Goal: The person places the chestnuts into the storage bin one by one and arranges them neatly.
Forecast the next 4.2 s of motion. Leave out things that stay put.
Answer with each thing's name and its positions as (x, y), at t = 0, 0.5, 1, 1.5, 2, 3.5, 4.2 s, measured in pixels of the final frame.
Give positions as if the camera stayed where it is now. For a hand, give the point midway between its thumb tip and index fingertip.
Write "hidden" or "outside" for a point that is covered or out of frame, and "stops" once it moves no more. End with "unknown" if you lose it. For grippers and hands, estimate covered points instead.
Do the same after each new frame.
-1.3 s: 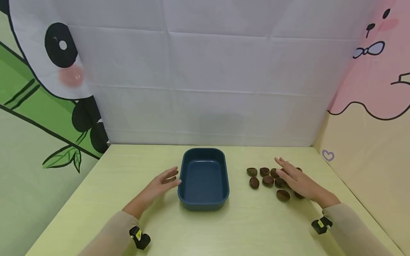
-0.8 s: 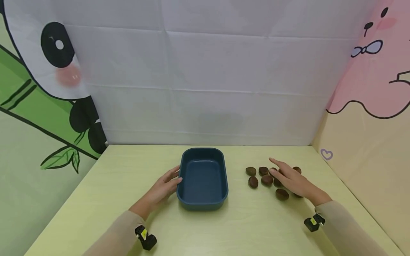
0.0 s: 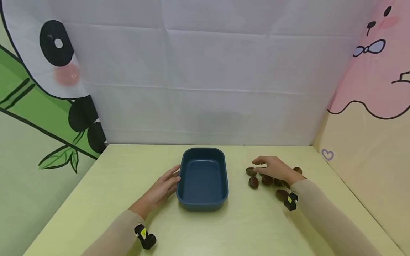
brown chestnut: (250, 171) (250, 171) (247, 166) (232, 152) (204, 150) (193, 162) (191, 163)
right hand: (247, 165) (243, 169) (240, 165) (225, 152) (198, 149) (187, 158) (196, 147)

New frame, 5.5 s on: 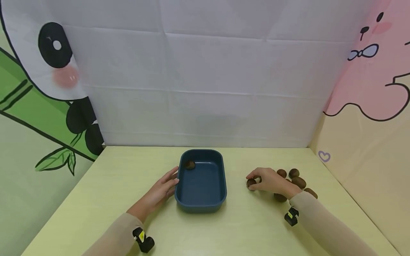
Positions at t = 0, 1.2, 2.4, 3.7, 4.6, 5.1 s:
brown chestnut: (251, 183) (247, 176) (205, 161) (190, 171) stops
right hand: (241, 181) (239, 175) (196, 163) (181, 172) (184, 166) (192, 158)

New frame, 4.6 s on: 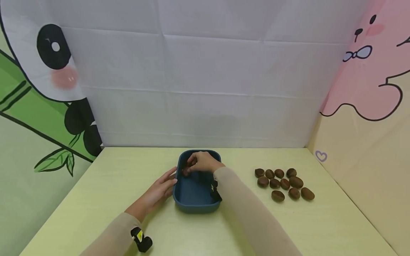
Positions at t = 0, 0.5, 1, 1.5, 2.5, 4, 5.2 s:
brown chestnut: (263, 182) (263, 182) (263, 182) (263, 182) (263, 182) (236, 164) (187, 171)
right hand: (182, 166) (190, 158) (211, 155) (238, 166) (254, 181) (228, 164) (182, 172)

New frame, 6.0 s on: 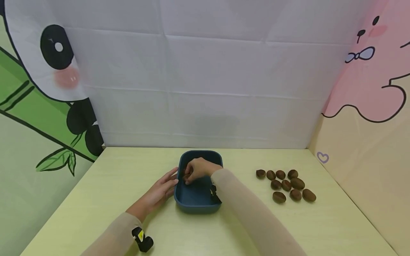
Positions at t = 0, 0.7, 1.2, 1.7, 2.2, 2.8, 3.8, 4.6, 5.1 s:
brown chestnut: (261, 174) (261, 174) (261, 174) (261, 174) (261, 174) (260, 174) (256, 166) (223, 165) (199, 182)
right hand: (181, 178) (181, 176) (189, 163) (213, 163) (241, 167) (253, 173) (247, 167) (215, 168) (191, 184)

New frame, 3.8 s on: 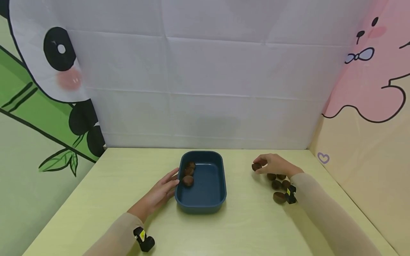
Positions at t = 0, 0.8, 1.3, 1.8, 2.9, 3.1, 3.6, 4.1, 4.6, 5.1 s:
brown chestnut: (256, 166) (224, 165) (200, 182) (188, 189) stops
right hand: (248, 167) (216, 168) (192, 184) (182, 192) (184, 186) (190, 181) (214, 174) (241, 182) (267, 194) (270, 196)

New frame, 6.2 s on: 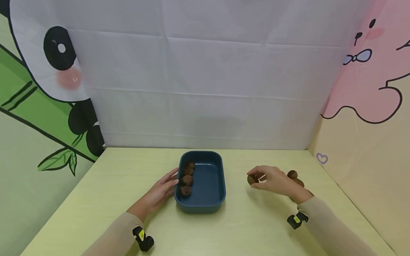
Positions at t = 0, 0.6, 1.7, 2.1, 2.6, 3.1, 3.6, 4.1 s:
brown chestnut: (253, 180) (219, 180) (185, 198) stops
right hand: (243, 180) (211, 181) (177, 201) (177, 200) (183, 197) (211, 183) (248, 176) (264, 181)

